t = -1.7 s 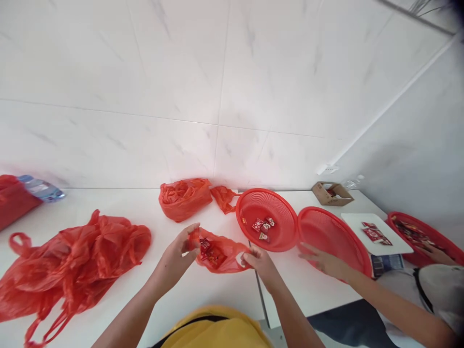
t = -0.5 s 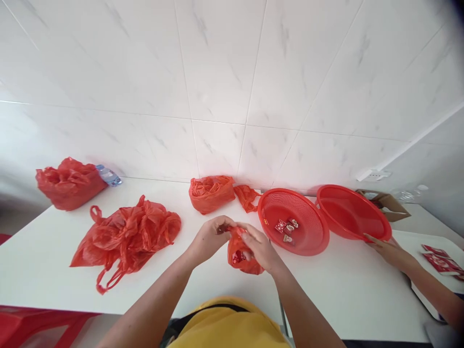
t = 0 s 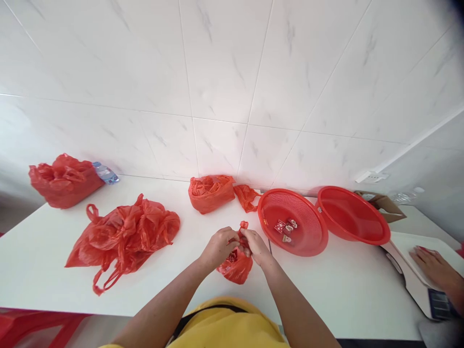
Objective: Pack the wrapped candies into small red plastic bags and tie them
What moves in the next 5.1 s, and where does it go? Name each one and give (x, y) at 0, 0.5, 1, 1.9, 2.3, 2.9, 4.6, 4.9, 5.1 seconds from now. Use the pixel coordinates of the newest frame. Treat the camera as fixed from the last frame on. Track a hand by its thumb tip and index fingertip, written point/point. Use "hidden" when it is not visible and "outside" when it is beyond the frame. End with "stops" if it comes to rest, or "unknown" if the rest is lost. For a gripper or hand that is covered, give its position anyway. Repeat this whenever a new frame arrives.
small red plastic bag: (236, 263) (240, 257) (238, 257) (216, 254) (136, 218) (144, 215) stops
small red plastic bag: (246, 196) (246, 196) (246, 196) (246, 196) (246, 196) (246, 196) (230, 254) (240, 262) (230, 261)
left hand: (235, 243)/(239, 246) (238, 234)/(235, 238) (231, 238)/(229, 243) (204, 247)/(211, 245) (132, 219)/(125, 206) (158, 229)/(142, 218) (239, 262)/(236, 261) (234, 263)/(229, 257) (223, 237)/(215, 244)
right hand: (241, 229)/(239, 241) (245, 241)/(243, 233) (246, 236)/(242, 230) (252, 259)/(251, 259) (259, 259)/(257, 257) (244, 217)/(249, 204) (234, 256)/(230, 259) unknown

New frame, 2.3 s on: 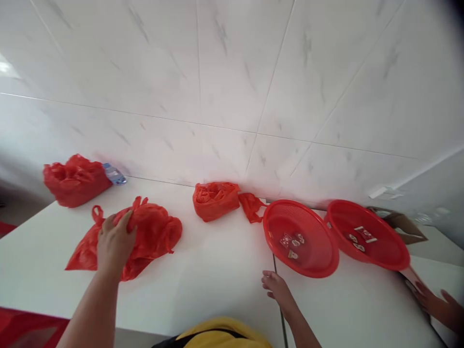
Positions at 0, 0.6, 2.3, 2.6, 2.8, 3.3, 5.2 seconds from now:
small red plastic bag: (251, 206) (251, 206) (233, 269) (243, 280) (233, 276) (235, 270) (235, 257)
red plastic colander basket: (300, 238) (300, 238) (300, 238) (300, 238) (300, 238) (304, 244) (328, 304)
handful of red wrapped candies: (291, 240) (291, 240) (291, 240) (291, 240) (291, 240) (291, 240) (301, 273)
left hand: (135, 226)/(130, 212) (161, 238)/(145, 225) (244, 282)/(240, 280) (239, 284)/(233, 276) (227, 252)/(219, 259) (215, 242)/(215, 248) (212, 249)/(212, 251)
right hand: (264, 277)/(262, 274) (249, 229)/(254, 215) (238, 273)/(233, 275) unknown

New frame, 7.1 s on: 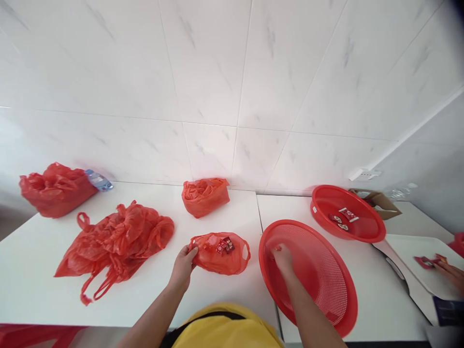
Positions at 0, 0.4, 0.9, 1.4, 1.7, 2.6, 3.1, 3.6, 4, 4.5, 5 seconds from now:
small red plastic bag: (220, 253) (219, 253) (215, 255) (214, 241) (217, 245) (222, 271) (223, 281) (225, 273) (227, 278) (225, 267) (230, 272)
few red and white wrapped candies: (277, 249) (233, 251) hidden hidden hidden hidden hidden hidden hidden hidden hidden
left hand: (200, 247)/(198, 247) (198, 245)/(196, 246) (193, 243)/(192, 244) (189, 238)/(189, 244) (190, 237)/(189, 245) (216, 244)/(214, 248) (221, 263)/(226, 256) (220, 247)/(218, 253) (221, 257)/(220, 257) (198, 272)/(198, 273) (221, 286)/(224, 251)
right hand: (273, 245)/(275, 248) (238, 237)/(240, 232) (231, 245)/(232, 249) (234, 223)/(234, 225) (242, 222)/(240, 214) (221, 250)/(219, 240) (225, 240)/(223, 257) (238, 237)/(222, 248) (229, 252)/(223, 251) (248, 247)/(244, 247) (239, 270)/(239, 273)

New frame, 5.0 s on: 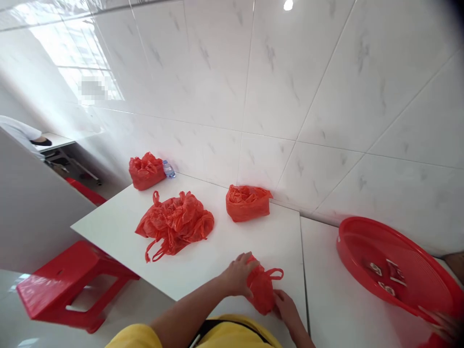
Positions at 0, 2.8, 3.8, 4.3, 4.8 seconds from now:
small red plastic bag: (261, 288) (194, 189) stops
small red plastic bag: hidden hidden hidden (272, 221) (294, 267)
left hand: (252, 299)/(259, 263) (229, 200)/(232, 200) (255, 234)/(256, 216) (258, 227)/(255, 213) (259, 206)/(258, 192)
right hand: (271, 291)/(270, 294) (265, 268)/(263, 274) (257, 222)/(256, 221) (286, 217)/(286, 221) (331, 272)/(324, 273)

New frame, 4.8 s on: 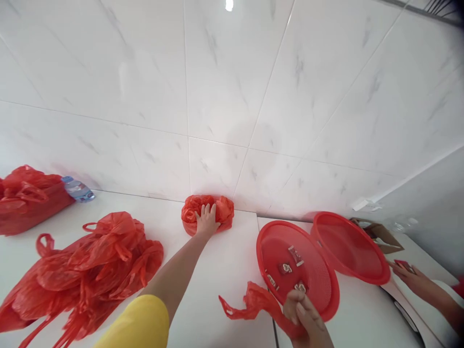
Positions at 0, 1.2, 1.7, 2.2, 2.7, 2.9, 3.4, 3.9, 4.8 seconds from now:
small red plastic bag: (262, 304) (224, 292) (232, 290) (231, 292) (240, 300) (239, 306) (234, 295) (221, 320) (235, 295)
handful of red wrapped candies: (290, 270) (290, 270) (290, 270) (290, 270) (290, 270) (290, 270) (290, 270) (290, 270) (293, 259)
left hand: (218, 222)/(216, 205) (240, 279)/(237, 293) (241, 284)/(241, 282) (219, 268)/(217, 270) (203, 278)/(200, 286) (204, 286)/(199, 285) (199, 278)/(196, 277) (207, 309)/(203, 314) (223, 289)/(217, 290)
right hand: (297, 299)/(291, 298) (230, 310)/(238, 303) (246, 309)/(250, 290) (265, 308)/(261, 306) (276, 295)/(277, 297) (272, 298)/(270, 299) (272, 316)/(271, 308) (249, 304)/(246, 290) (294, 265)/(294, 251)

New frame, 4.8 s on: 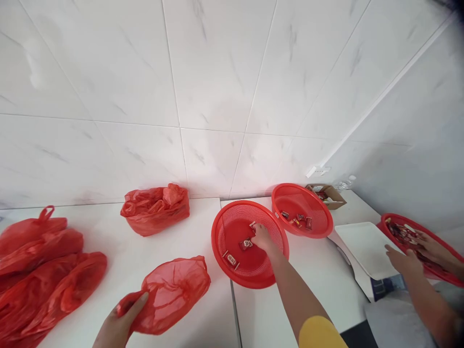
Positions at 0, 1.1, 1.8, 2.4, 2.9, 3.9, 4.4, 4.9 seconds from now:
small red plastic bag: (170, 293) (183, 295) (173, 314) (166, 324) (152, 321) outside outside outside
handful of red wrapped candies: (251, 236) (167, 310) (167, 310) (167, 310) (167, 310) hidden hidden hidden
left hand: (151, 292)/(150, 294) (163, 291)/(161, 298) (147, 294)/(148, 292) (126, 303)/(129, 300) (86, 310)/(94, 296) outside outside/(152, 342) (146, 317)/(143, 322)
right hand: (250, 242)/(252, 229) (207, 265)/(208, 249) (196, 277)/(196, 270) (196, 322)/(199, 315) (216, 290)/(216, 293) (145, 336)/(142, 327) (153, 304)/(154, 333) (150, 328)/(151, 315)

